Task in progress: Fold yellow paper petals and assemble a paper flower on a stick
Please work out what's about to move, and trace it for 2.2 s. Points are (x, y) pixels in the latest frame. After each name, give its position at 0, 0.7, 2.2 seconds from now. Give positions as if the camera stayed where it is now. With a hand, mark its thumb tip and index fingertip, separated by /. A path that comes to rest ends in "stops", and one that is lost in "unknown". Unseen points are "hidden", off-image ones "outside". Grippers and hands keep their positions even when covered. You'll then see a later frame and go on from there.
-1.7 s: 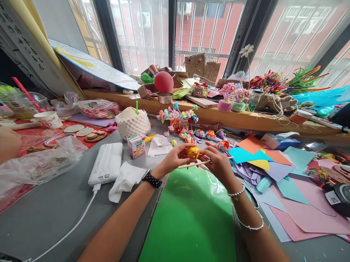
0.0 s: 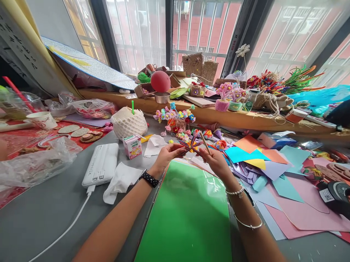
yellow and red paper flower: (190, 146) (181, 136) (191, 153)
thin wooden stick: (206, 145) (181, 163) (190, 186)
left hand: (185, 150)/(184, 148) (176, 143)/(174, 142) (190, 154)/(194, 150)
right hand: (200, 148)/(199, 159) (191, 169)/(190, 164) (196, 154)/(194, 151)

